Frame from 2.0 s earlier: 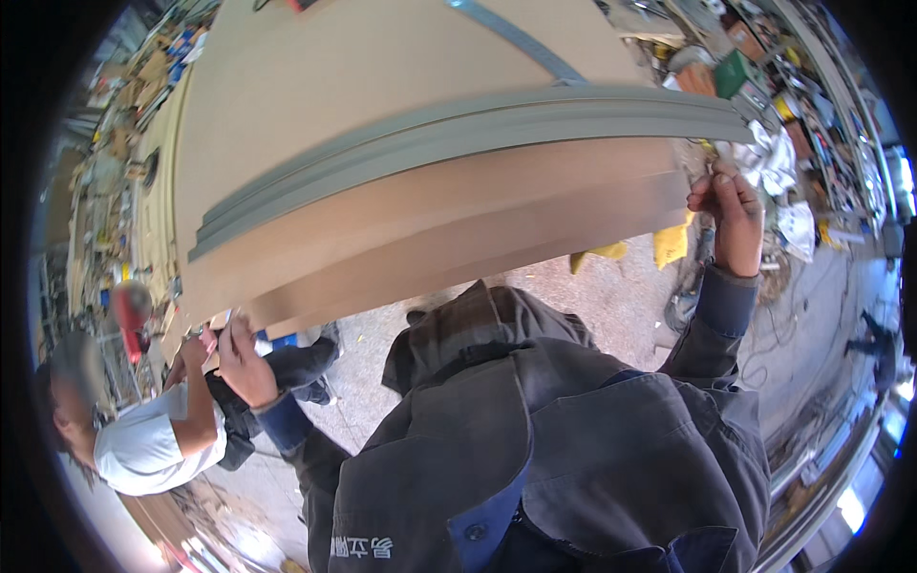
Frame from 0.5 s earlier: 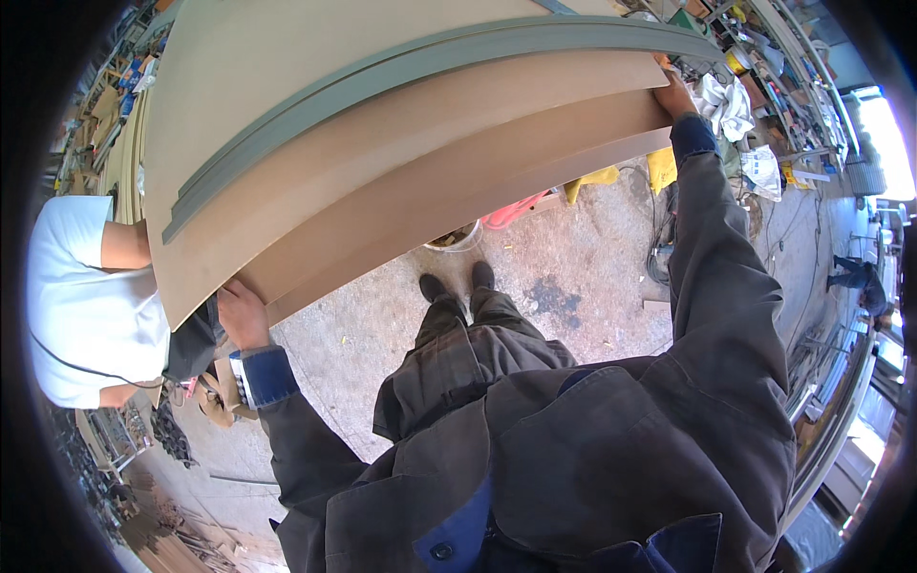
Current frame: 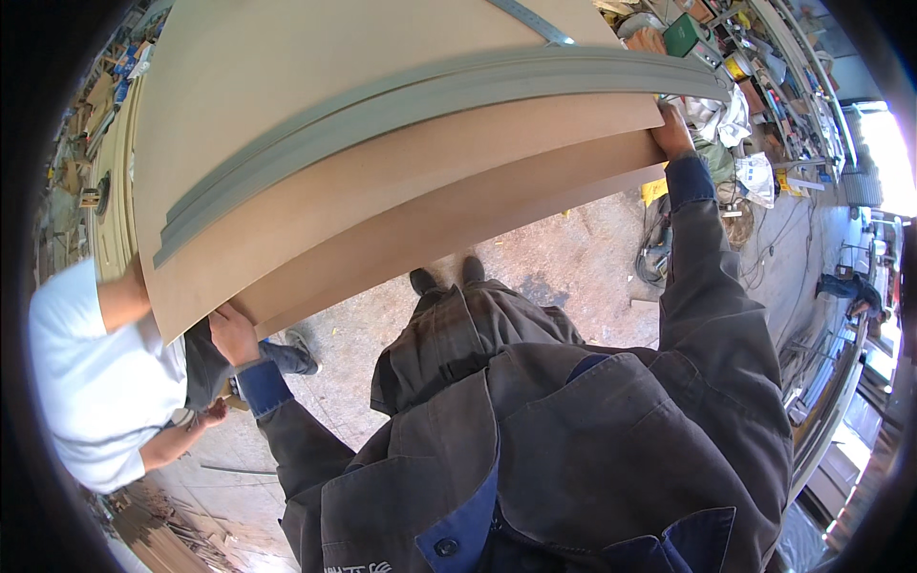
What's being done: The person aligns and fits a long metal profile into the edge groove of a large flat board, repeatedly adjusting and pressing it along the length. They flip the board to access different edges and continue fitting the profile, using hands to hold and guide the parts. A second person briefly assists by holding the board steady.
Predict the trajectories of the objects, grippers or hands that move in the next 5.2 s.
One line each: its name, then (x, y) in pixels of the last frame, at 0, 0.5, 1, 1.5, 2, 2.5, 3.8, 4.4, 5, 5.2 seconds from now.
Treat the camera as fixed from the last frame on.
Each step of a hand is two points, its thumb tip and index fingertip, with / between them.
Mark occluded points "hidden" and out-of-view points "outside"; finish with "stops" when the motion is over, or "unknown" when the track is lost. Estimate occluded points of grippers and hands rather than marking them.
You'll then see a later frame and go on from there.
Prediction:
long grey metal profile: (430, 92) (430, 92) (430, 92) (394, 111) (444, 265) (438, 267) (480, 263) (481, 269) (477, 264) (475, 258)
large brown fibreboard panel: (451, 203) (455, 240) (427, 237) (613, 85) stops
left hand: (217, 298)/(215, 299) (230, 313)/(227, 312) (245, 313)/(231, 315) (341, 277)/(346, 260) (278, 344)/(310, 297) (291, 322)/(317, 297) (258, 314)/(291, 300) (256, 316)/(286, 305) (256, 307)/(294, 298) (255, 307)/(293, 295)
right hand: (645, 109)/(644, 95) (669, 121)/(664, 116) (718, 117)/(697, 103) (710, 91)/(687, 84) (733, 208)/(720, 183) (661, 192)/(642, 176) (638, 188)/(611, 181) (635, 188)/(610, 184) stops

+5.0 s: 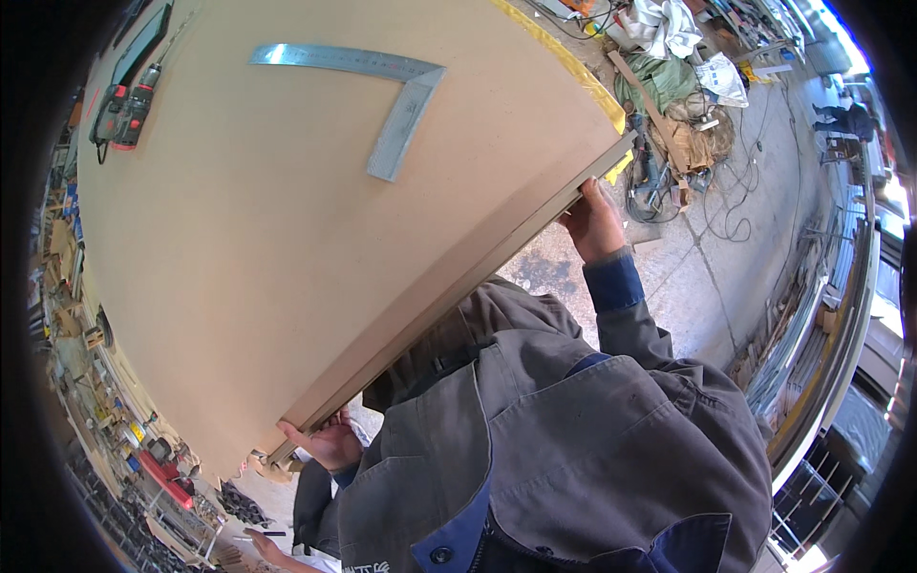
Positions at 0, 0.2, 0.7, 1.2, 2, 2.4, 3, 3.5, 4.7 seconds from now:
long grey metal profile: (458, 289) (454, 283) (435, 314) (413, 389) (369, 433) (362, 422) (363, 415) (384, 398) (381, 396)
left hand: (275, 424)/(303, 397) (274, 423)/(301, 395) (381, 346)/(407, 309) (373, 359)/(404, 315) (370, 355)/(395, 314) (370, 348)/(396, 316) (372, 349)/(402, 312) (376, 345)/(406, 309) (375, 353)/(408, 312)
right hand: (593, 175)/(566, 171) (587, 174)/(562, 174) (575, 190)/(547, 198) (604, 192)/(579, 192) (593, 262)/(587, 267) (592, 247)/(584, 253) (595, 244)/(588, 249) (593, 241)/(586, 245) (597, 230)/(589, 234)

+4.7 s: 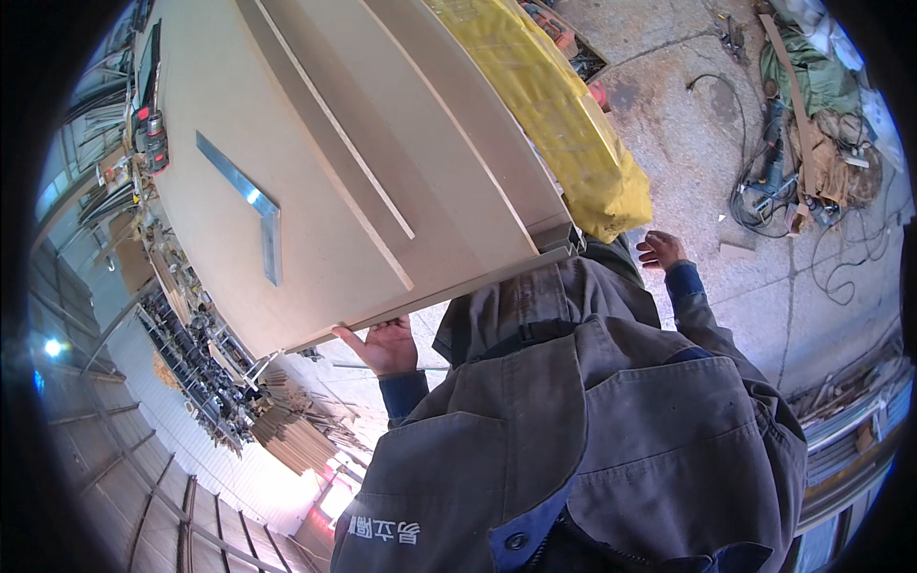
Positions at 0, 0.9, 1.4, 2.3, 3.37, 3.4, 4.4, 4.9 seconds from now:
long grey metal profile: (401, 309) (403, 312) (408, 313) (420, 305) (417, 292) (418, 292) (402, 290) (414, 286)
left hand: (332, 333)/(368, 302) (332, 333)/(367, 299) (337, 334)/(370, 300) (341, 334)/(363, 295) (343, 328)/(371, 292) (343, 328)/(372, 292) (354, 313)/(384, 272) (347, 322)/(373, 284)
right hand: (649, 236)/(643, 234) (651, 230)/(646, 228) (651, 222)/(648, 221) (654, 205)/(651, 211) (654, 190)/(651, 198) (655, 191)/(652, 198) (674, 168)/(662, 182) (656, 195)/(652, 194)

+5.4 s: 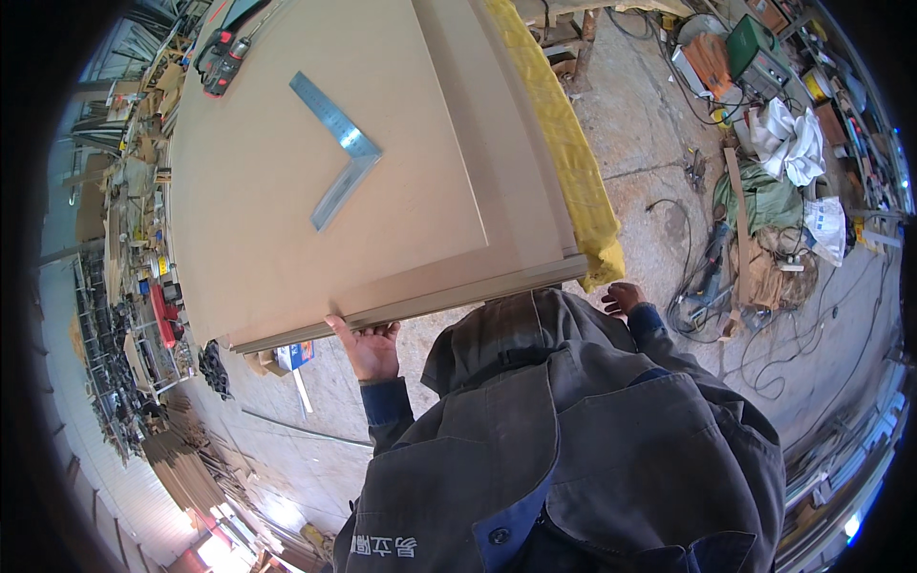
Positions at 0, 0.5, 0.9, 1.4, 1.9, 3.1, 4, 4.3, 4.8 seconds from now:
long grey metal profile: (405, 307) (403, 312) (403, 309) (393, 312) (322, 344) (246, 389) (213, 297) (183, 283) (167, 218)
left hand: (325, 323)/(359, 302) (323, 324)/(356, 305) (324, 322)/(358, 302) (344, 314)/(376, 296) (331, 337)/(351, 326) (227, 403)/(234, 391) (189, 283)/(198, 285) (169, 275)/(179, 265) (176, 248)/(182, 231)
right hand: (609, 288)/(604, 289) (611, 289)/(607, 290) (612, 290)/(608, 289) (616, 293)/(612, 292) (570, 303)/(572, 305) (386, 318)/(392, 320) (271, 383)/(281, 372) (234, 342)/(246, 329) (251, 329)/(256, 322)

